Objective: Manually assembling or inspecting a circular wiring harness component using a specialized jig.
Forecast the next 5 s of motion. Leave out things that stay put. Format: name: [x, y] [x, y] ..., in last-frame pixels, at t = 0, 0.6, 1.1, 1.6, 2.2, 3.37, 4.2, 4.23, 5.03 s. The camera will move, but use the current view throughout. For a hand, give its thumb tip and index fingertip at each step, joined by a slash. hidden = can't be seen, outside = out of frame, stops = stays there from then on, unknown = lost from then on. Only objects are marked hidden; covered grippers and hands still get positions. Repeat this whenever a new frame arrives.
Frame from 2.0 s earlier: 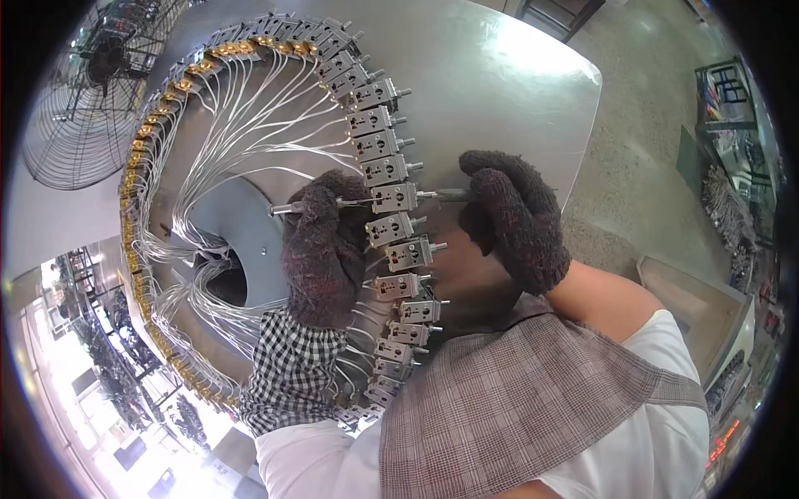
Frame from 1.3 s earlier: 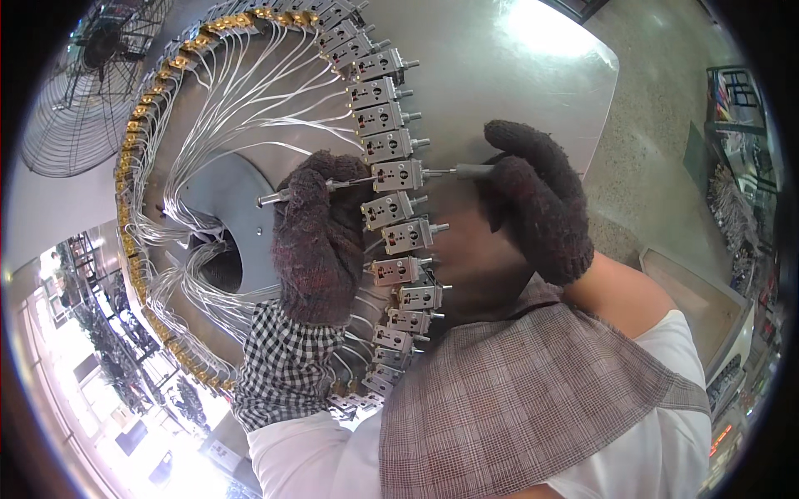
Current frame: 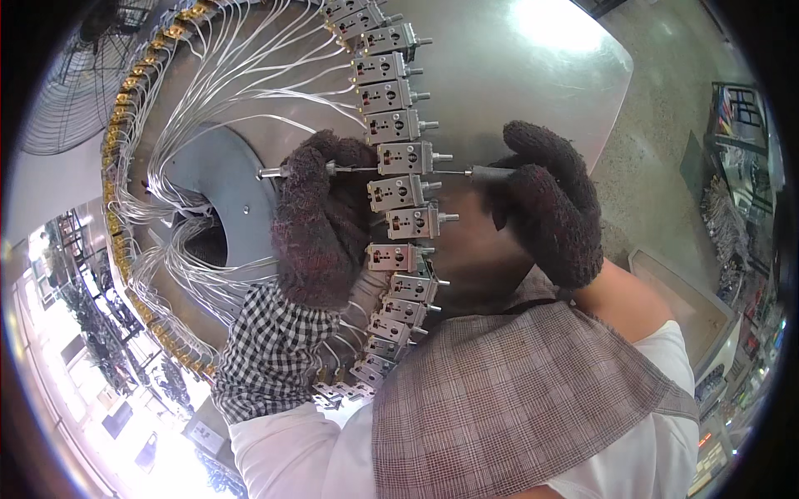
thin screwdriver with silver end cap: [312, 171] [287, 189] [287, 189] [300, 186] [301, 187] [321, 183] [320, 190] [321, 192] [334, 242]
gray-handled screwdriver: [492, 173] [439, 167] [414, 169] [421, 169] [415, 171] [440, 169] [438, 174] [439, 175] [447, 228]
left hand: [301, 155]/[341, 147] [272, 182]/[296, 162] [278, 188]/[300, 164] [290, 182]/[312, 161] [294, 183]/[311, 163] [315, 176]/[337, 160] [313, 186]/[335, 165] [314, 187]/[336, 165] [326, 242]/[345, 222]
right hand: [528, 174]/[511, 133] [470, 161]/[458, 129] [447, 162]/[434, 131] [444, 156]/[435, 140] [441, 152]/[427, 140] [458, 157]/[448, 141] [463, 154]/[448, 145] [464, 156]/[449, 146] [470, 227]/[463, 196]

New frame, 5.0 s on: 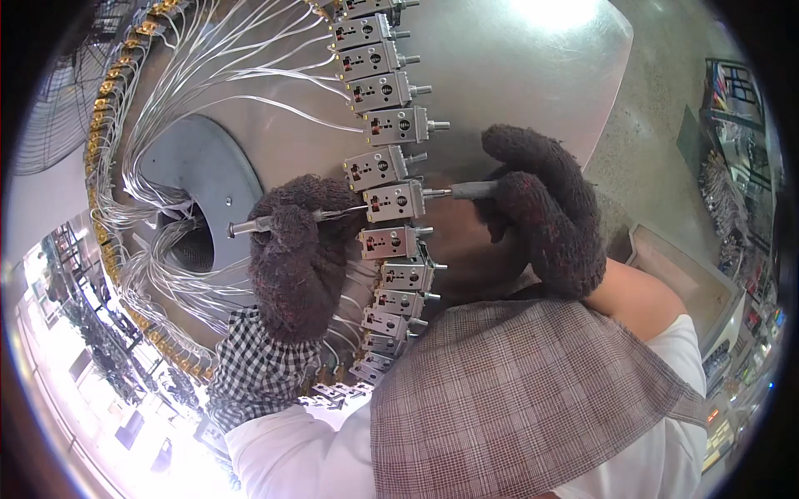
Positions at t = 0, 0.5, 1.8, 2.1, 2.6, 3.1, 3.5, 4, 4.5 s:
thin screwdriver with silver end cap: [293, 220] [290, 211] [301, 186] [306, 185] [296, 197] [312, 190] stops
gray-handled screwdriver: [478, 190] [476, 193] [469, 163] [468, 167] [458, 178] [479, 177] [481, 177] [475, 178] [474, 174]
left hand: [280, 221]/[311, 185] [276, 213]/[304, 175] [293, 180]/[319, 155] [300, 188]/[316, 160] [284, 199]/[311, 170] [295, 189]/[322, 160] [299, 190]/[326, 159] [295, 190]/[322, 166] [308, 191]/[319, 168]
right hand: [517, 186]/[499, 140] [516, 192]/[499, 143] [510, 150]/[489, 123] [496, 156]/[477, 136] [499, 165]/[480, 128] [514, 165]/[496, 131] [523, 168]/[503, 129] [505, 179]/[492, 134] [504, 162]/[485, 136]

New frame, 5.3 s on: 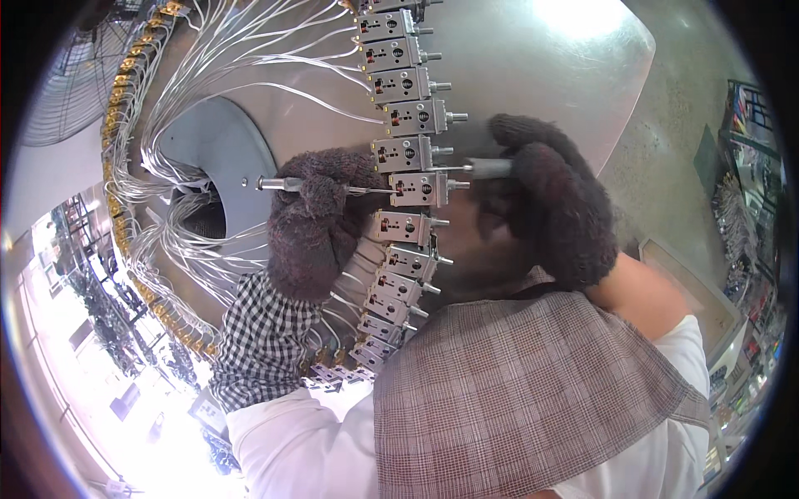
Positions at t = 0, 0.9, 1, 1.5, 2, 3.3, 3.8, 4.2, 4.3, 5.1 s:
thin screwdriver with silver end cap: [321, 187] outside outside outside [231, 451] [285, 337] [284, 311] [292, 314] [294, 318] [304, 322]
gray-handled screwdriver: [492, 168] [363, 476] [355, 491] outside [353, 478] [395, 346] [381, 333] [397, 329] [402, 331] [412, 328]
circular jig with ring of wired metal components: [250, 160] [280, 462] [273, 465] [206, 458] [196, 363] [263, 173] stops
left hand: [313, 187]/[345, 158] outside outside outside [231, 454]/[237, 445] [282, 336]/[293, 318] [281, 310]/[291, 288] [289, 313]/[299, 293] [290, 316]/[301, 297] [299, 321]/[313, 299]
right hand: [542, 145]/[506, 126] outside outside outside outside/[369, 473] [411, 353]/[411, 326] [403, 335]/[400, 315] [415, 327]/[409, 312] [421, 327]/[413, 313] [430, 332]/[428, 305]

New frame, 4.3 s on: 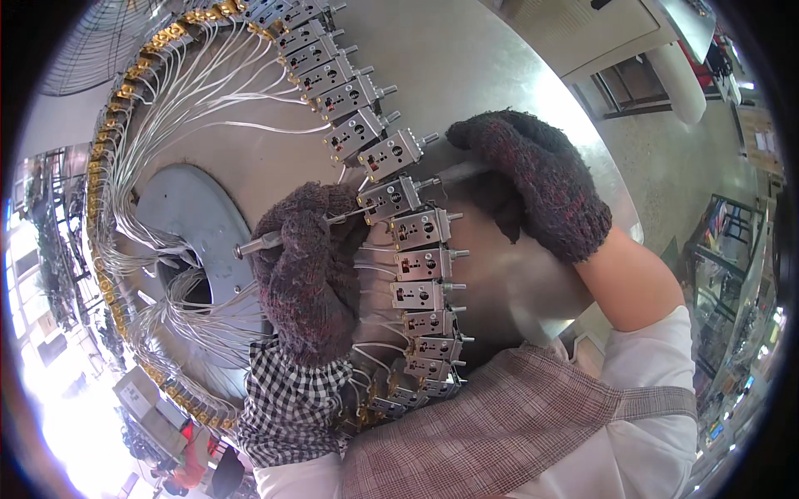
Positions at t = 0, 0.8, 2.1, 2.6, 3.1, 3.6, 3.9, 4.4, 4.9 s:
thin screwdriver with silver end cap: [302, 231] [319, 225] [330, 249] [355, 245] [408, 313] [410, 297] [408, 288] [405, 289] [414, 282]
gray-handled screwdriver: [466, 171] [475, 166] [485, 190] [506, 187] [544, 256] [541, 249] [540, 244] [537, 245] [549, 245]
left hand: [292, 223]/[303, 192] [308, 220]/[322, 183] [328, 243]/[331, 206] [343, 247]/[362, 210] [410, 317]/[421, 277] [409, 293]/[427, 264] [407, 286]/[422, 255] [407, 284]/[423, 257] [409, 280]/[418, 251]
right hand: [485, 128]/[464, 143] [500, 139]/[475, 130] [506, 155]/[484, 167] [539, 166]/[509, 157] [581, 239]/[556, 216] [567, 231]/[545, 214] [563, 232]/[544, 213] [561, 226]/[542, 215] [577, 212]/[552, 222]

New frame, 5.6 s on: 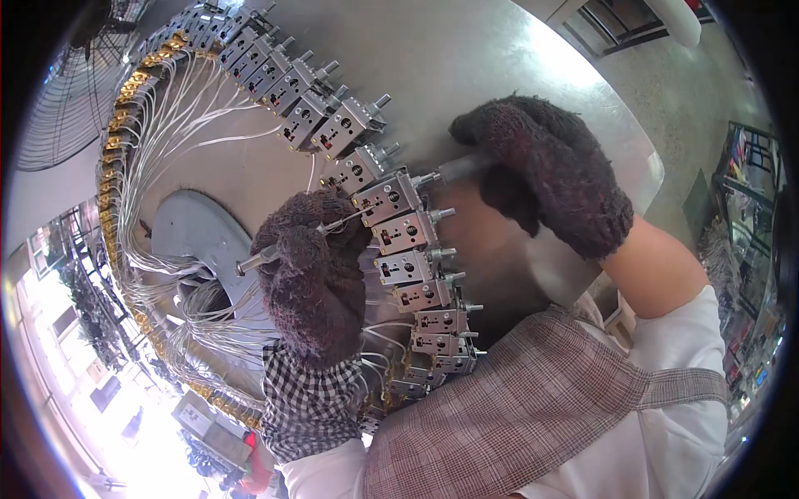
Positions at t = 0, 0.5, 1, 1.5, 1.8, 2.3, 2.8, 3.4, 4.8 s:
thin screwdriver with silver end cap: [300, 240] [298, 239] [290, 251] [293, 237] [305, 240] [320, 290] [319, 252] [309, 291] [297, 317]
gray-handled screwdriver: [464, 166] [456, 164] [471, 166] [465, 158] [473, 160] [515, 189] [507, 166] [487, 223] [427, 280]
left hand: [297, 241]/[313, 202] [293, 242]/[305, 202] [278, 252]/[297, 210] [281, 246]/[301, 202] [296, 244]/[306, 199] [313, 294]/[309, 238] [296, 260]/[325, 209] [297, 296]/[313, 256] [294, 317]/[311, 290]
right hand: [489, 140]/[469, 133] [482, 110]/[462, 128] [506, 110]/[476, 121] [495, 114]/[462, 110] [495, 113]/[477, 136] [547, 136]/[519, 160] [543, 119]/[508, 129] [524, 199]/[495, 168] [462, 253]/[444, 223]

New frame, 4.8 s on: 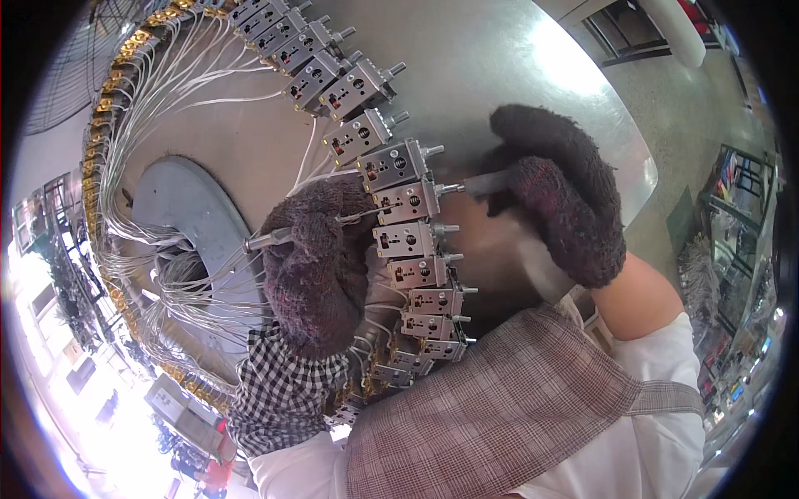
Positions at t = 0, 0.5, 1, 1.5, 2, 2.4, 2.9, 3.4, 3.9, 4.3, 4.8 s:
thin screwdriver with silver end cap: [312, 228] [337, 228] [328, 239] [323, 264] [314, 267] [311, 265] [324, 266] [324, 275] [310, 306] [309, 315] [288, 314]
gray-handled screwdriver: [491, 183] [513, 186] [487, 203] [458, 228] [441, 234] [440, 229] [453, 227] [455, 230] [456, 276] [438, 297] [410, 300]
left hand: [309, 226]/[337, 193] [325, 221]/[354, 192] [313, 240]/[343, 207] [318, 260]/[342, 232] [307, 268]/[329, 242] [303, 265]/[330, 241] [319, 263]/[338, 241] [333, 283]/[351, 245] [297, 308]/[315, 285] [301, 314]/[324, 290] [279, 309]/[298, 290]
right hand: [538, 146]/[514, 118] [544, 162]/[519, 145] [527, 189]/[504, 156] [482, 216]/[470, 187] [471, 222]/[452, 193] [470, 216]/[454, 182] [470, 213]/[459, 195] [481, 214]/[466, 185] [488, 271]/[473, 225] [456, 301]/[456, 253] [422, 300]/[414, 280]

